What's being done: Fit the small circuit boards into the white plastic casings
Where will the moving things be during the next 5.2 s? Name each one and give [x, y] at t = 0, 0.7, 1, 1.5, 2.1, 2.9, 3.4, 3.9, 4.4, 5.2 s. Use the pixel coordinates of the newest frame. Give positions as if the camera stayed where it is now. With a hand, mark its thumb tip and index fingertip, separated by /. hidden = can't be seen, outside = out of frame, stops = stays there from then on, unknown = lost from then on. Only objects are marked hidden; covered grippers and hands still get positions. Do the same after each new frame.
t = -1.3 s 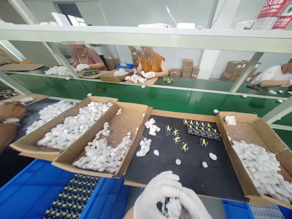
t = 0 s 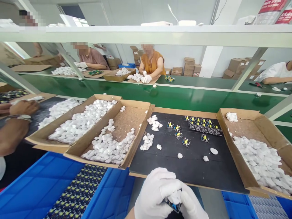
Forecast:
small black circuit board with yellow part: [173, 204] [173, 202] [168, 199] [164, 197] [166, 165] hidden hidden hidden hidden hidden
white plastic casing: [175, 197] [168, 200] [159, 200] [145, 192] [144, 157] [159, 108] [167, 85] stops
left hand: [178, 194]/[183, 186] [183, 192]/[186, 189] [178, 218]/[180, 177] [173, 201]/[173, 186] [168, 168]/[168, 153] [152, 149]/[157, 143] [145, 141]/[148, 136] [150, 141]/[154, 139] [148, 137]/[152, 136] [150, 140]/[154, 140]
right hand: [178, 190]/[170, 189] [177, 191]/[169, 196] [175, 199]/[164, 198] [169, 194]/[167, 208] [158, 164]/[159, 166] [180, 105]/[182, 105] [157, 129]/[153, 125] [154, 118]/[154, 116] [155, 118]/[156, 117] [157, 110]/[156, 112]

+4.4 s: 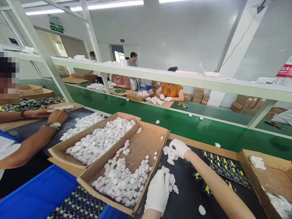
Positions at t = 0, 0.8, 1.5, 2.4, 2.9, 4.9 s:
left hand: [165, 175]/[167, 172] [167, 179]/[170, 179] [168, 175]/[170, 167] [165, 173]/[166, 176] [162, 174]/[167, 169] unknown
right hand: [170, 149]/[170, 147] [173, 140]/[172, 141] [174, 173]/[169, 163] [177, 151]/[174, 145] [170, 190]/[166, 180] unknown

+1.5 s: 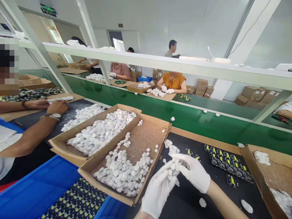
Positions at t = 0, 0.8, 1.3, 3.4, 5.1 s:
left hand: [169, 170]/[172, 162] [166, 167]/[168, 171] [163, 169]/[168, 164] unknown
right hand: [176, 168]/[171, 157] [179, 145]/[176, 139] [171, 184]/[167, 174] unknown

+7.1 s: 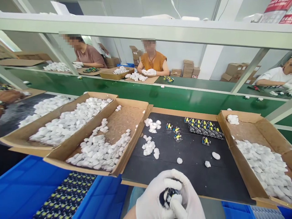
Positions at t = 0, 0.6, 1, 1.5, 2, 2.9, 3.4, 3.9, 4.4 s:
small black circuit board with yellow part: [169, 197] [169, 204] [171, 204] [169, 209] [167, 200] [166, 190] [170, 206] [173, 205] [167, 206]
white plastic casing: [176, 200] [174, 200] [175, 202] [176, 209] [173, 210] [171, 195] [177, 211] [179, 211] [172, 210]
left hand: [178, 202]/[181, 189] [178, 202]/[176, 183] [178, 202]/[176, 185] outside/[176, 195] outside/[184, 196] [170, 193]/[166, 177] outside/[181, 198] outside/[182, 191] outside/[176, 192]
right hand: [171, 193]/[171, 172] [174, 190]/[162, 181] [172, 192]/[163, 180] [178, 210]/[160, 190] [178, 213]/[163, 200] [180, 197]/[173, 197] [180, 217]/[168, 209] [182, 202]/[173, 210] [180, 212]/outside

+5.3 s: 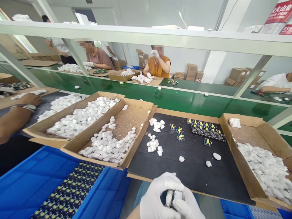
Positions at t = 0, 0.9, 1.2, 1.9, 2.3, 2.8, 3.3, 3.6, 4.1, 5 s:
white plastic casing: [178, 197] [178, 100] [195, 106] [195, 106] [195, 106] [195, 106] [195, 106] [195, 106] hidden hidden
white plastic casing: hidden hidden hidden hidden hidden [168, 142] [173, 149] [181, 143] [171, 154] [173, 158]
left hand: outside/[185, 195] [158, 153]/[162, 146] [158, 155]/[162, 153] [157, 154]/[159, 159] [160, 152]/[161, 150] [168, 143]/[165, 143] [171, 148]/[169, 152] [167, 146]/[166, 145] [169, 150]/[168, 146] [172, 152]/[170, 149]
right hand: [175, 203]/[173, 205] [184, 104]/[186, 104] [195, 109]/[197, 108] [163, 122]/[165, 121] [166, 119]/[166, 120] [166, 145]/[165, 141] [177, 149]/[169, 146] [182, 143]/[178, 138] [171, 154]/[170, 152] [172, 158]/[172, 156]

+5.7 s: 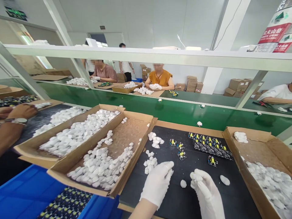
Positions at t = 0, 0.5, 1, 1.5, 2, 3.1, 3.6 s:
small black circuit board with yellow part: [182, 155] [182, 155] [182, 155] [182, 155] [184, 157] [187, 205] [183, 210]
white plastic casing: [194, 181] [193, 182] [189, 197] [187, 198] hidden [193, 216] [189, 218]
left hand: [171, 171]/[174, 165] [171, 187]/[175, 172] [182, 199]/[189, 185] [187, 199]/[186, 173] [182, 162]/[181, 155] [196, 216]/[196, 197] outside/[199, 205]
right hand: [197, 175]/[197, 171] [193, 178]/[192, 171] [192, 198]/[183, 197] [196, 196]/[188, 190] [199, 197]/[197, 190] [180, 217]/[176, 196] unknown

